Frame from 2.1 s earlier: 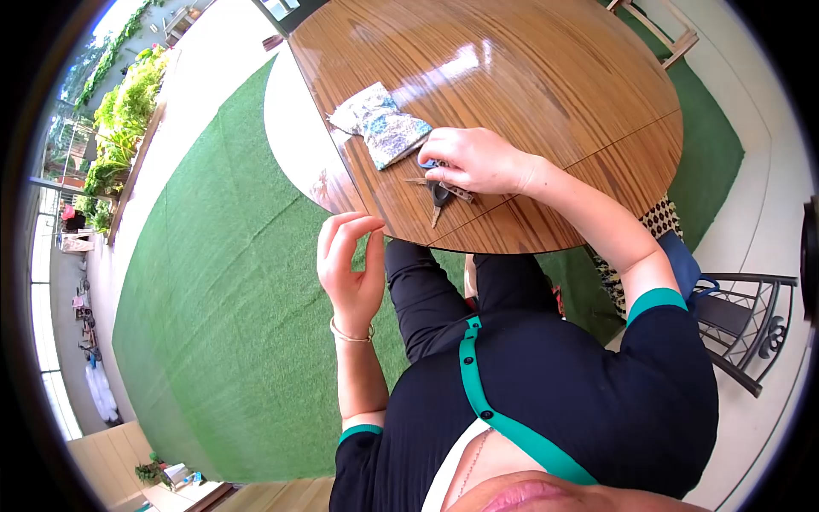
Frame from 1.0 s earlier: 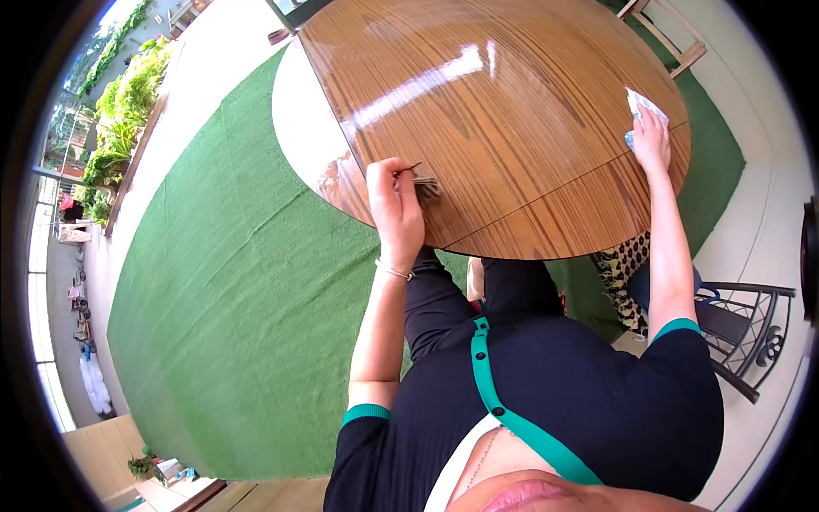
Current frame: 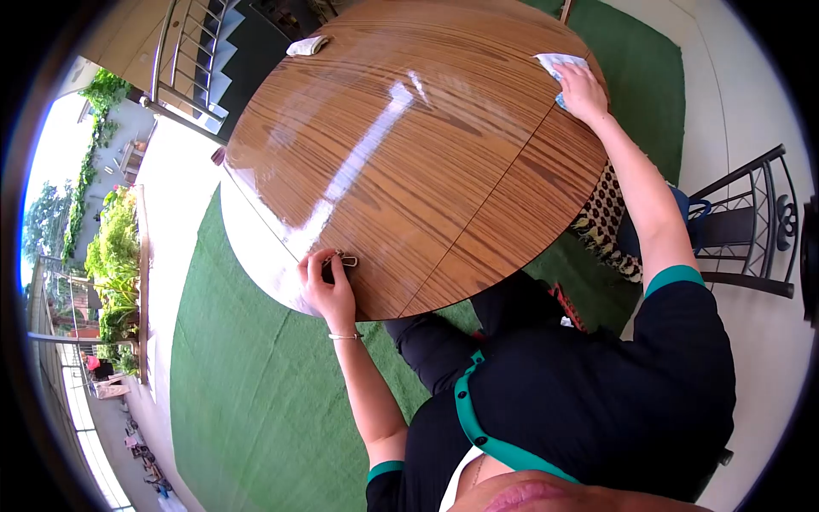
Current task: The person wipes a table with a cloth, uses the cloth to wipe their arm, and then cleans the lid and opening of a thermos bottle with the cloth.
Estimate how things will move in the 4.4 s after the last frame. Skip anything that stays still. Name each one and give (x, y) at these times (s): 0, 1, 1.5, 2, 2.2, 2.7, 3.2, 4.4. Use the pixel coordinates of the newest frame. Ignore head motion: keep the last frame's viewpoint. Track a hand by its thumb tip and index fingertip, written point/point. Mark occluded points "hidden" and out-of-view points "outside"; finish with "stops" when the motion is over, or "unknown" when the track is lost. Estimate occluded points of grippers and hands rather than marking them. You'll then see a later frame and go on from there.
white and blue patterned cloth: (563, 70) (275, 156) (240, 237) (238, 169) (254, 144) (397, 42) (573, 40) (466, 210)
bunch of keys: (338, 264) (343, 263) (345, 264) (344, 261) (340, 263) (344, 264) (348, 265) (355, 274)
left hand: (335, 258)/(330, 254) (345, 253)/(342, 250) (348, 255)/(343, 252) (346, 256)/(338, 252) (342, 253)/(338, 250) (347, 253)/(342, 249) (350, 253)/(343, 253) (361, 258)/(347, 266)
right hand: (563, 78)/(554, 64) (266, 177)/(261, 171) (246, 247)/(236, 252) (236, 183)/(230, 177) (254, 155)/(250, 149) (394, 53)/(391, 42) (569, 49)/(567, 32) (486, 239)/(461, 217)

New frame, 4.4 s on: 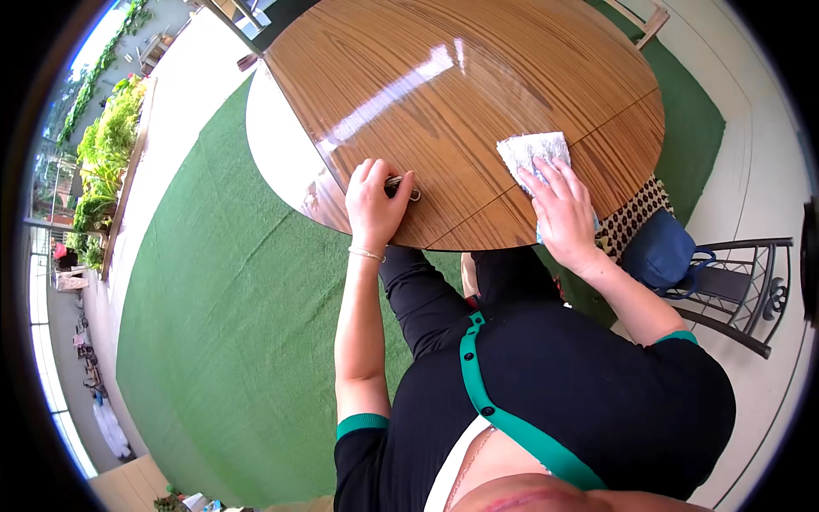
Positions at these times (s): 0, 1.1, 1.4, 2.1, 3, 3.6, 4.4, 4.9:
white and blue patterned cloth: (539, 164) (441, 171) (595, 116) (449, 46) (527, 166) (518, 184) (412, 72) (413, 82)
bunch of keys: (401, 189) (386, 219) (377, 190) (367, 180) (356, 187) stops
left hand: (409, 176)/(391, 180) (402, 193)/(386, 213) (377, 155)/(371, 175) (375, 160)/(361, 172) (509, 192)/(497, 148) (505, 229)/(506, 175) (430, 88)/(406, 64) (427, 89)/(405, 70)
right hand: (540, 199)/(525, 171) (468, 193)/(439, 182) (583, 134)/(585, 110) (443, 60)/(443, 36) (540, 184)/(532, 164) (523, 217)/(514, 170) (431, 79)/(416, 59) (429, 83)/(419, 65)

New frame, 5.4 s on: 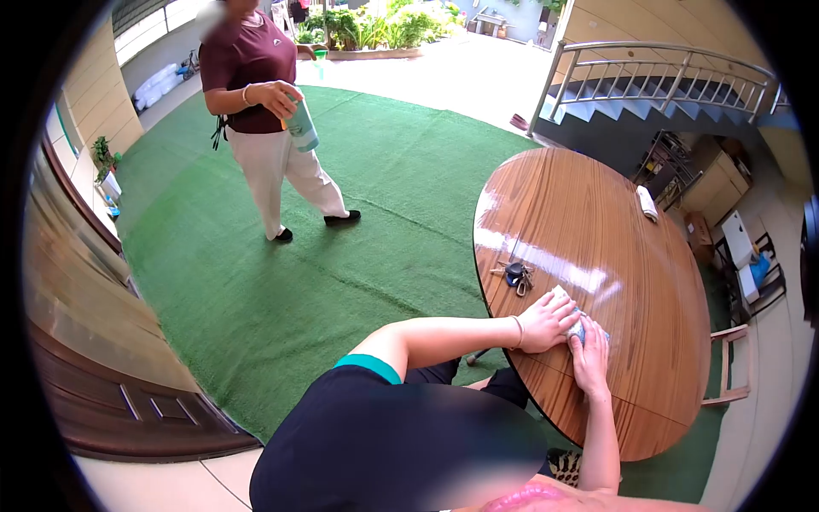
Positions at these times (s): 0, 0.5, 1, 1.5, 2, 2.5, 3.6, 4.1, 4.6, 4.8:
white and blue patterned cloth: (575, 324) (597, 322) (594, 330) (569, 293) (662, 384) stops
teal flip-lid thermos bottle: (298, 122) (298, 122) (547, 183) (566, 211) (606, 264) (574, 241) (571, 294) stops
left hand: (564, 331)/(575, 316) (585, 307)/(589, 291) (584, 324)/(597, 297) (583, 320)/(594, 304) (587, 278)/(581, 256) (602, 240)/(589, 222) (591, 303)/(593, 275) (596, 302)/(596, 280) (593, 307)/(596, 279) (591, 309)/(597, 280)
right hand: (573, 337)/(582, 317) (541, 247)/(558, 226) (523, 186)/(571, 180) (554, 216)/(573, 210) (591, 269)/(619, 258) (583, 282)/(605, 258) (619, 279)/(610, 260) (602, 292)/(607, 265) (611, 273)/(603, 260) (635, 249)/(608, 254)

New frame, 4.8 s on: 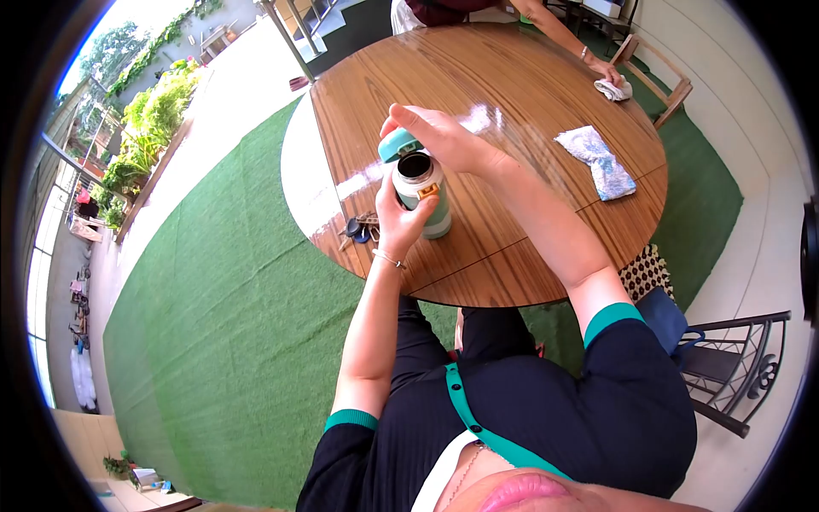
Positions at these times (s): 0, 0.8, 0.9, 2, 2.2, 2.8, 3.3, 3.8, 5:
teal flip-lid thermos bottle: (421, 191) (395, 196) (393, 197) (263, 459) (233, 479) (239, 450) (245, 427) (393, 188) (430, 188)
left hand: (435, 195)/(415, 162) (435, 223)/(378, 169) (433, 226)/(368, 171) (423, 394)/outside (322, 415)/outside unknown
right hand: (394, 112)/(389, 137) (452, 184)/(449, 177) (449, 184)/(446, 180) (448, 185)/(446, 186) (449, 184)/(448, 185) (449, 185)/(446, 185) (445, 185)/(445, 188) (426, 253)/(415, 182) (429, 225)/(425, 184)

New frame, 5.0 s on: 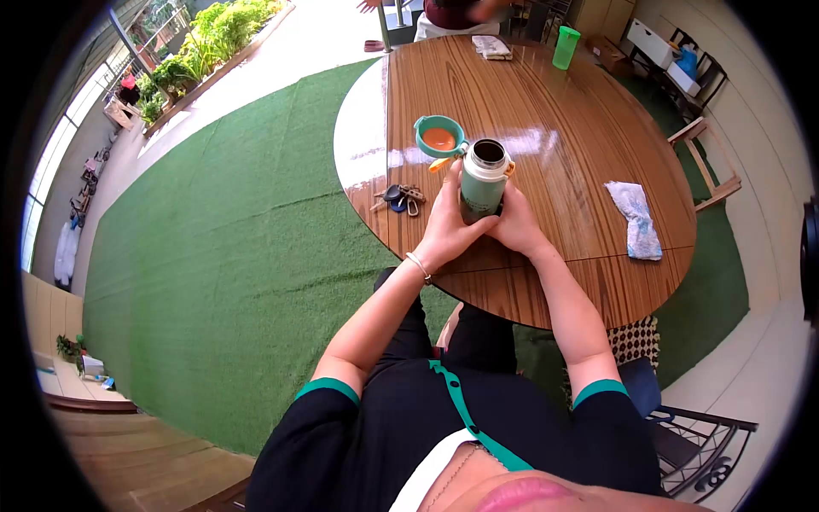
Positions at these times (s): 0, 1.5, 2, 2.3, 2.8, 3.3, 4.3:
teal flip-lid thermos bottle: (482, 183) (483, 181) (487, 166) (483, 181) (481, 179) (478, 178) (487, 172)
left hand: (493, 220)/(462, 166) (486, 212)/(469, 166) (484, 210)/(471, 175) (487, 210)/(470, 167) (483, 210)/(469, 168) (482, 211)/(462, 165) (507, 199)/(482, 160)

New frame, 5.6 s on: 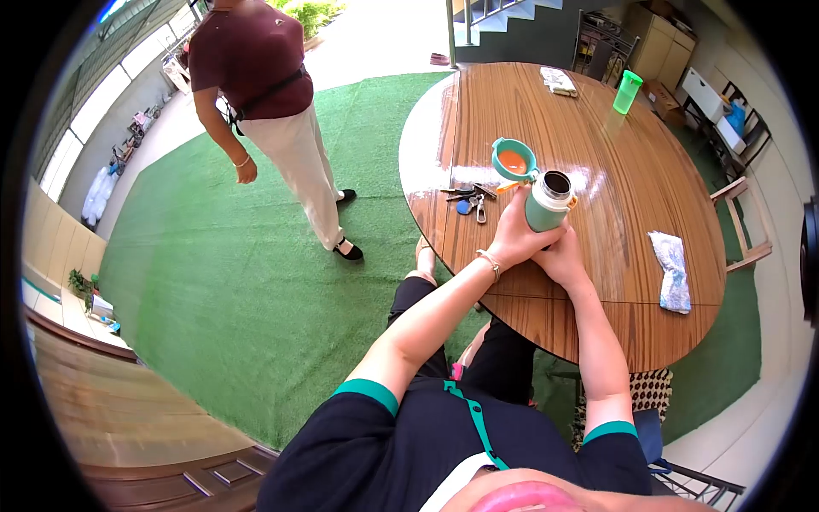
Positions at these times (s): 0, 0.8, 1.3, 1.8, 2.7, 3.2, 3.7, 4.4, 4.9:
teal flip-lid thermos bottle: (548, 204) (548, 207) (548, 207) (546, 206) (527, 218) stops
left hand: (564, 229)/(542, 190) (563, 231)/(542, 193) (560, 234)/(542, 198) (553, 243)/(533, 191) (515, 217)/(509, 210) (497, 192)/(495, 187) (505, 224)/(505, 223) (480, 249)/(459, 255) (499, 250)/(489, 247)
right hand: (526, 232)/(535, 212) (522, 241)/(538, 208) (524, 245)/(538, 211) (532, 251)/(555, 196) (409, 312)/(402, 289) (364, 309)/(365, 279) (380, 305)/(376, 264) (545, 310)/(500, 265) (611, 202)/(606, 199)

